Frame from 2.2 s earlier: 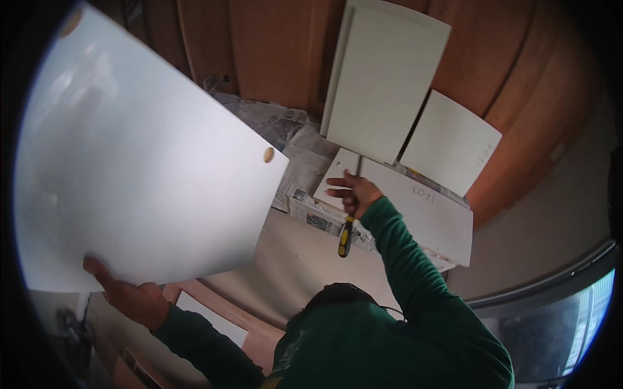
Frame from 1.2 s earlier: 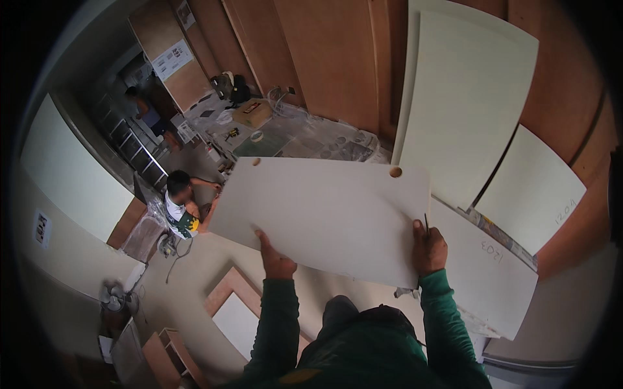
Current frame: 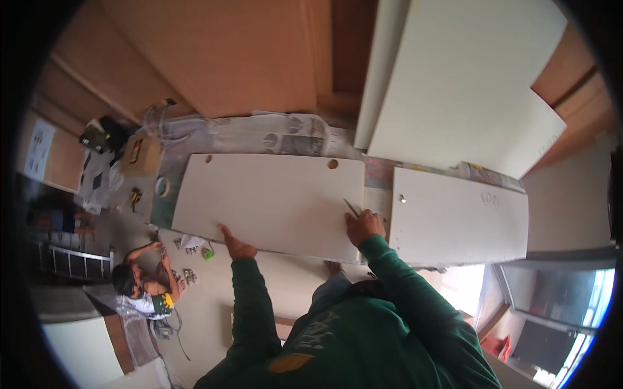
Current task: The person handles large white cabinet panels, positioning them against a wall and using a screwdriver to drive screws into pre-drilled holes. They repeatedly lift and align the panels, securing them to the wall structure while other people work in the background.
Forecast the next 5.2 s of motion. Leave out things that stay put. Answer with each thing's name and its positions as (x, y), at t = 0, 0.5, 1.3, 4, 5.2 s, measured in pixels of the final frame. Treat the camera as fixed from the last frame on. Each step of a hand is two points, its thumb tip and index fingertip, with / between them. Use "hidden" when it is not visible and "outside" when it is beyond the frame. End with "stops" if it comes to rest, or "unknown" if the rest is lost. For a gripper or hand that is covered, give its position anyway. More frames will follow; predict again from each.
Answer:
white cabinet door with two round hinge holes: (271, 204) (278, 200) (301, 214) stops
long white panel marked 1203: (462, 218) (462, 218) (462, 218) (525, 223) (539, 245)
hand tool with yellow and black handle: (355, 213) (351, 224) (406, 358) (505, 259) (530, 269)
left hand: (218, 225)/(232, 215) (223, 220)/(236, 224) (317, 226)/(315, 221) (568, 177)/(562, 168) (561, 193)/(531, 150)
right hand: (347, 216)/(363, 218) (359, 233)/(360, 236) (394, 362)/(393, 361) (507, 255)/(498, 263) (533, 264)/(530, 256)

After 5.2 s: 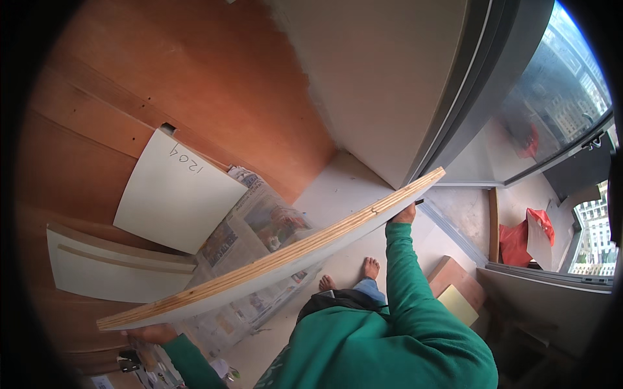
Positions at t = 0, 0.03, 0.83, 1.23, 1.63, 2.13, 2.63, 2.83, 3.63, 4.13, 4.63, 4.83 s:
long white panel marked 1203: (282, 265) (281, 265) (257, 270) (253, 268) (264, 260) (247, 256) (264, 254) (271, 257) (261, 310) (237, 282) (251, 284) (250, 279)
hand tool with yellow and black handle: (418, 202) (419, 202) (435, 188) (435, 179) (432, 176) (429, 173) (425, 170) (435, 184) (404, 180) (370, 157) (347, 177) (340, 179)
left hand: (124, 331)/(122, 311) (124, 330)/(122, 309) (142, 338)/(138, 316) (144, 340)/(141, 320) (150, 332)/(155, 311) (152, 303)/(151, 298) (158, 311)/(158, 304) (145, 323)/(147, 306) (169, 358)/(170, 344) (171, 328)/(176, 327) (197, 314)/(202, 319) (199, 310)/(203, 318)
right hand: (413, 196)/(401, 191) (414, 196)/(402, 190) (422, 179)/(418, 172) (422, 170)/(417, 164) (427, 162)/(422, 157) (420, 164)/(413, 162) (416, 170)/(409, 168) (432, 177)/(416, 174) (436, 161)/(419, 164) (356, 155)/(359, 164) (338, 176)/(344, 189) (333, 182)/(342, 193)

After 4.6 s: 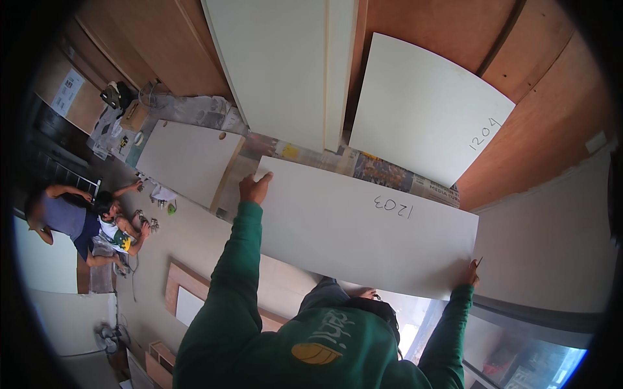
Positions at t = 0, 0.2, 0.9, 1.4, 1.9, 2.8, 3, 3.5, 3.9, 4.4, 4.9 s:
long white panel marked 1203: (360, 229) (358, 221) (360, 215) (358, 223) stops
square white panel marked 1204: (425, 109) (425, 109) (425, 109) (425, 109) (425, 109) (425, 109) (425, 109) (425, 109) (427, 113) (429, 124) (421, 168)
hand tool with yellow and black handle: (477, 265) (472, 259) (459, 261) (457, 279) (389, 340) (392, 334) (401, 332) (518, 228) (497, 148) (507, 166) (502, 216)
left hand: (272, 173)/(262, 176) (272, 168)/(257, 173) (273, 169)/(256, 170) (267, 154)/(265, 156) (251, 186)/(253, 180) (315, 180)/(311, 174) (359, 152)/(347, 140) (389, 90)/(362, 78) (389, 86)/(371, 84) (381, 109)/(362, 97) (331, 136)/(343, 143)
right hand: (477, 260)/(465, 265) (471, 256)/(458, 264) (459, 255)/(447, 264) (452, 277)/(447, 286) (373, 344)/(376, 345) (379, 344)/(378, 339) (387, 334)/(387, 333) (521, 207)/(519, 203) (516, 114)/(502, 122) (522, 136)/(509, 146) (526, 199)/(512, 188)

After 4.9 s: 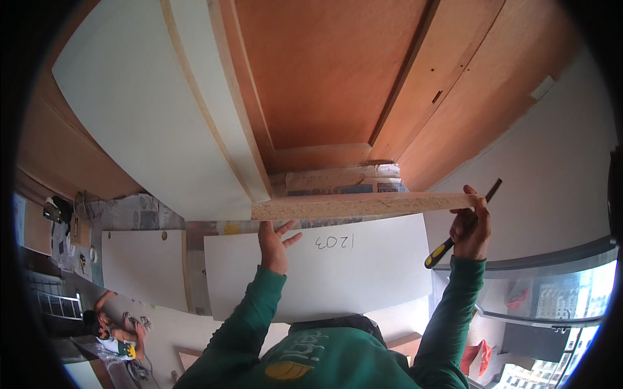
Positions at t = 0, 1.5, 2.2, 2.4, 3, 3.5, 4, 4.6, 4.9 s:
square white panel marked 1204: (365, 206) (445, 338) (471, 372) (476, 377) (481, 369) (479, 368) (461, 350) (371, 382) (364, 351)
hand tool with yellow and black handle: (465, 224) (464, 335) (457, 353) (454, 350) (440, 341) (445, 338) (517, 289) (448, 295) (430, 291)
left hand: (262, 213)/(277, 207) (394, 371)/(404, 347) outside/(460, 377) outside (509, 374)/(498, 364) outside/(495, 366) (424, 367)/(432, 351) (342, 334)/(343, 326) (343, 325)/(343, 321)
right hand: (486, 200)/(467, 189) (471, 329)/(456, 324) (464, 344)/(465, 333) (462, 338)/(461, 327) (448, 329)/(445, 317) (449, 329)/(445, 319) (513, 286)/(504, 282) (446, 295)/(437, 291) (418, 292)/(422, 301)

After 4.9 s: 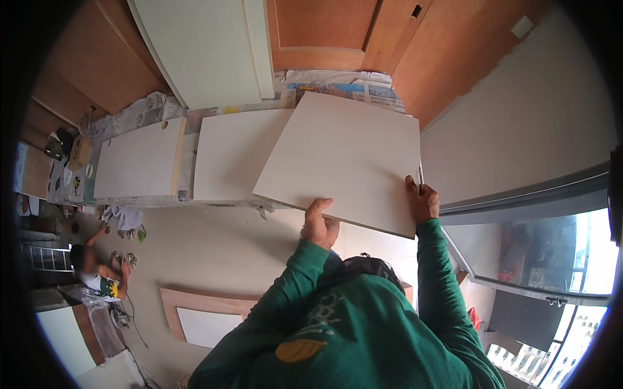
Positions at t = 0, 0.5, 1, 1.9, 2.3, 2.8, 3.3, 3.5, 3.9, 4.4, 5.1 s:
square white panel marked 1204: (346, 160) (388, 169) (374, 282) stops
hand tool with yellow and black handle: (422, 183) (418, 156) hidden hidden hidden hidden hidden hidden hidden (265, 248) (389, 212)
left hand: (327, 200)/(327, 197) (356, 192)/(360, 196) (356, 180)/(363, 188) (297, 297)/(301, 304) (398, 303)/(397, 303) (356, 324)/(350, 335) outside outside outside/(268, 382) outside/(280, 376) (293, 345)/(284, 338)
right hand: (409, 179)/(413, 198) (408, 157)/(417, 165) (428, 173)/(430, 163) (358, 122)/(362, 118) (313, 149)/(314, 143) (302, 134)/(302, 128) (269, 161)/(267, 155) (257, 184)/(254, 179) (275, 337)/(270, 330) (280, 250)/(281, 244) (398, 222)/(390, 216)

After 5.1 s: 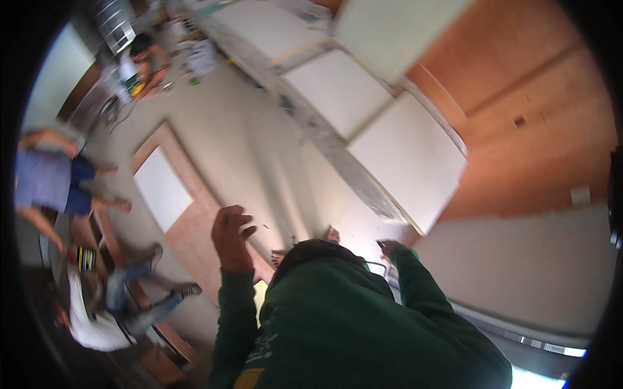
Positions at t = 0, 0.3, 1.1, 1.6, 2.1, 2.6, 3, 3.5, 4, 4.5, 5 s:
square white panel marked 1204: (409, 160) (409, 160) (409, 160) (409, 160) (411, 168) (412, 169) (410, 171) stops
hand tool with yellow and black handle: (384, 247) (386, 283) (388, 319) (430, 274) (425, 243) (423, 240) stops
left hand: (245, 215)/(245, 205) (341, 212)/(333, 208) (399, 237)/(388, 240) (417, 229)/(407, 231) (413, 221)/(406, 226) (411, 217)/(407, 223) (412, 218)/(406, 223) (413, 220)/(409, 225) (417, 230)/(413, 230) stops
right hand: (382, 259)/(380, 251) (386, 290)/(382, 274) (388, 319)/(384, 317) (430, 273)/(429, 273) (427, 240)/(424, 243) (424, 238)/(423, 241) (424, 242)/(424, 242) (425, 243)/(426, 242) (423, 243)/(424, 243) stops

